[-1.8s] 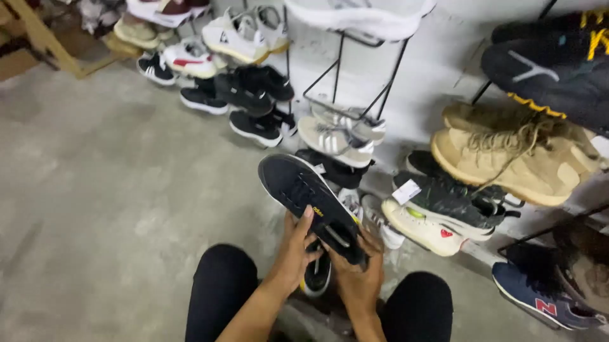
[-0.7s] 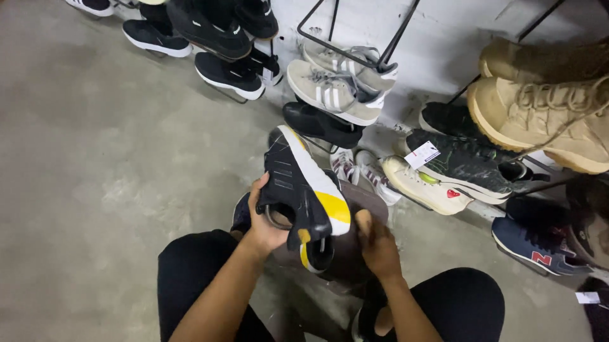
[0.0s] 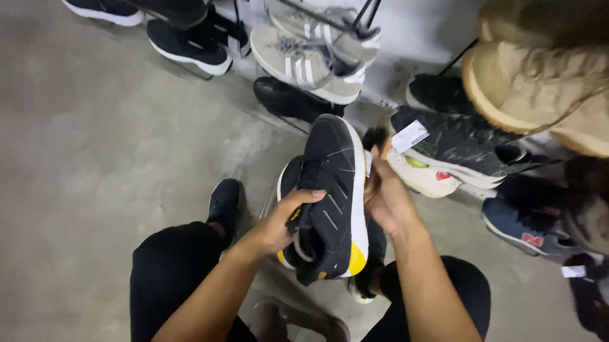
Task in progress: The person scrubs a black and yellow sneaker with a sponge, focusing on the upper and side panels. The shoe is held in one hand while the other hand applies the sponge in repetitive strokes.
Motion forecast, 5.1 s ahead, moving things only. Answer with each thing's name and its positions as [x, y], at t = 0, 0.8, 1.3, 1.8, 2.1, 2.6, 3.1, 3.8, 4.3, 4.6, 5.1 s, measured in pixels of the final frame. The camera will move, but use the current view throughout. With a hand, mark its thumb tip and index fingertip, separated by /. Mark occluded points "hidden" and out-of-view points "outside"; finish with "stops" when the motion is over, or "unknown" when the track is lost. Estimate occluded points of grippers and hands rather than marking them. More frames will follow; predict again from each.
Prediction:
black and yellow sneaker: [328, 199] [323, 178] [332, 178] [268, 131] [253, 132] [252, 140] [247, 139] [254, 133] [266, 145] [284, 140] [288, 163]
wooden shoe brush: [379, 145] [370, 118] [391, 110] [326, 159] [326, 157] [290, 195] [306, 175] [300, 186] [307, 198] [309, 205] [319, 206]
left hand: [312, 188]/[325, 190] [328, 171]/[318, 166] [316, 176]/[324, 171] [257, 148]/[270, 139] [242, 146]/[254, 133] [228, 150]/[239, 138] [232, 144]/[245, 133] [235, 143]/[243, 131] [247, 155]/[265, 143] [261, 152]/[278, 146] [274, 181]/[292, 171]
right hand: [373, 148]/[356, 151] [349, 126]/[381, 113] [389, 116]/[398, 107] [320, 165]/[334, 136] [321, 162]/[333, 138] [284, 204]/[295, 172] [302, 182]/[316, 153] [297, 194]/[302, 165] [301, 204]/[309, 177] [300, 214]/[308, 185] [314, 216]/[322, 187]

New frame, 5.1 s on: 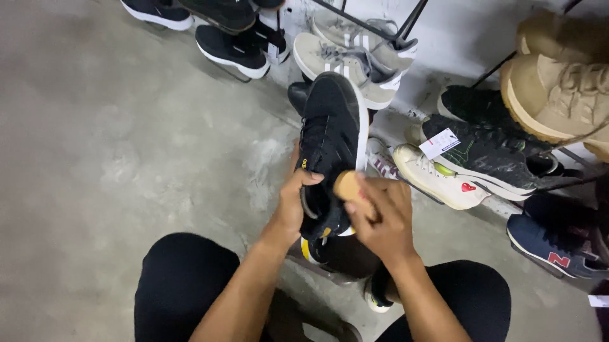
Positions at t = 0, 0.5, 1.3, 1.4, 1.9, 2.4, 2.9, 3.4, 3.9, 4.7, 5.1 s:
black and yellow sneaker: [331, 150] [304, 183] [332, 178] [332, 182] [339, 174] [339, 187] [333, 177] [324, 176] [319, 176] [308, 168] [297, 165]
wooden shoe brush: [354, 194] [347, 193] [345, 204] [351, 194] [348, 198] [370, 183] [349, 198] [339, 202] [340, 199] [333, 201] [334, 201]
left hand: [319, 164]/[332, 159] [293, 188]/[306, 178] [311, 177]/[327, 174] [318, 187]/[333, 187] [327, 200]/[319, 157] [324, 205]/[313, 158] [320, 199]/[311, 156] [314, 181]/[314, 156] [297, 174]/[312, 174] [305, 178]/[311, 166] [297, 174]/[296, 166]
right hand: [348, 203]/[359, 176] [341, 198]/[350, 172] [337, 212]/[348, 185] [347, 202]/[358, 179] [343, 208]/[355, 179] [364, 190]/[379, 166] [343, 207]/[356, 179] [335, 212]/[346, 184] [335, 208]/[345, 185] [333, 215]/[337, 188] [334, 209]/[341, 185]

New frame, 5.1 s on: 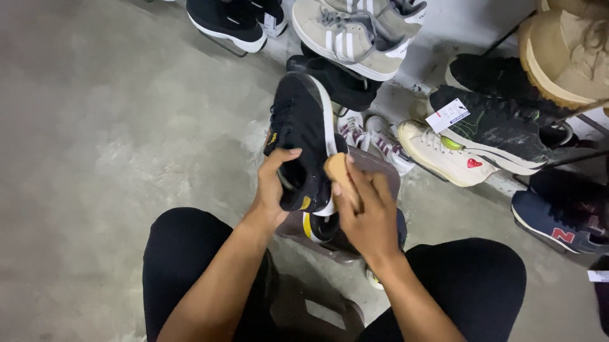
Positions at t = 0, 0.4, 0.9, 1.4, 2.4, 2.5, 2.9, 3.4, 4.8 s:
black and yellow sneaker: [303, 143] [290, 148] [290, 156] [283, 155] [283, 151] [278, 150] [276, 141] [296, 141] [296, 163]
wooden shoe brush: [342, 180] [327, 187] [309, 195] [332, 178] [337, 174] [318, 189] [329, 196] [338, 187] [336, 197]
left hand: [302, 152]/[301, 144] [286, 140]/[289, 145] [274, 147]/[286, 154] [265, 143]/[280, 155] [264, 147]/[277, 150] [262, 143]/[272, 150] [270, 151]/[269, 153] [288, 163]/[291, 158] [282, 165]/[289, 169]
right hand: [342, 189]/[349, 163] [323, 202]/[341, 169] [300, 209]/[317, 188] [322, 188]/[344, 165] [335, 183]/[347, 158] [317, 200]/[327, 170] [326, 205]/[329, 176] [336, 193]/[339, 171] [334, 206]/[336, 185]

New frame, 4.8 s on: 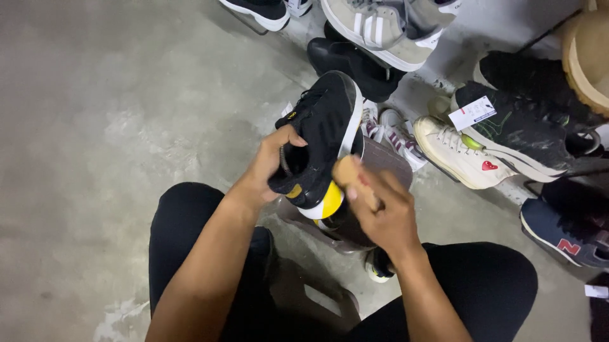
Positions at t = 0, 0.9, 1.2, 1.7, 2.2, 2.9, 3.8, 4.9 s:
black and yellow sneaker: [319, 143] [300, 132] [292, 130] [296, 123] [304, 125] [326, 121] [349, 133] [359, 142]
wooden shoe brush: [355, 181] [340, 190] [339, 183] [346, 184] [360, 177] [363, 176] [374, 166] [373, 170]
left hand: [304, 143]/[311, 147] [284, 124]/[293, 130] [279, 120]/[292, 125] [279, 119]/[291, 119] [284, 130]/[294, 127] [299, 156]/[309, 146] [337, 159]/[319, 105] [341, 157]/[331, 113]
right hand: [352, 191]/[356, 169] [336, 203]/[343, 175] [337, 195]/[347, 171] [347, 191]/[368, 169] [365, 183]/[371, 158] [360, 186]/[369, 160] [370, 174]/[388, 147] [365, 177]/[382, 155]

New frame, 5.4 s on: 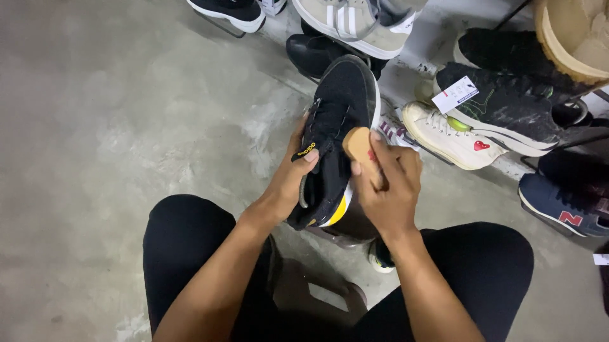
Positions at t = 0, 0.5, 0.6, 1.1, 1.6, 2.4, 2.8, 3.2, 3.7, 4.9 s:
black and yellow sneaker: [335, 143] [332, 138] [331, 139] [325, 134] [319, 133] [321, 133] [324, 138] [315, 141] [307, 141] [280, 140]
wooden shoe brush: [364, 155] [353, 164] [360, 159] [333, 183] [340, 175] [347, 172] [363, 163] [347, 176] [331, 181] [306, 202]
left hand: [315, 149]/[308, 115] [316, 150]/[304, 113] [311, 146]/[311, 115] [298, 131]/[308, 114] [285, 127]/[306, 125] [283, 138]/[303, 131] [281, 139]/[305, 132] [277, 137]/[302, 133] [279, 140]/[298, 140] [264, 134]/[269, 136]
right hand: [358, 168]/[373, 142] [351, 169]/[362, 145] [356, 163]/[372, 141] [331, 190]/[338, 173] [339, 185]/[347, 165] [343, 184]/[351, 161] [358, 173]/[366, 151] [347, 189]/[348, 167] [332, 194]/[332, 165] [303, 209]/[306, 195]

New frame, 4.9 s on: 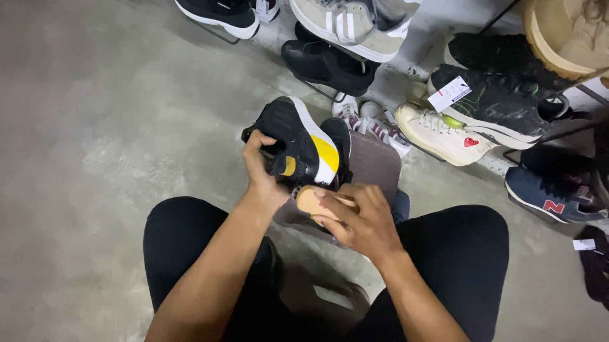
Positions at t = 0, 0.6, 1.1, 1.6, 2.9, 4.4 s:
black and yellow sneaker: [293, 143] [293, 136] [295, 128] [301, 128] [311, 137] [290, 135]
wooden shoe brush: [321, 202] [340, 184] [336, 197] [355, 181] [361, 183] [337, 195]
left hand: [278, 138]/[282, 140] [279, 142]/[279, 137] [279, 151]/[285, 139] [283, 159]/[294, 145] [279, 159]/[293, 149] [273, 142]/[282, 136]
right hand: [318, 210]/[321, 196] [342, 194]/[349, 171] [333, 207]/[342, 186] [352, 186]/[360, 163] [358, 188]/[369, 167] [338, 204]/[341, 193]

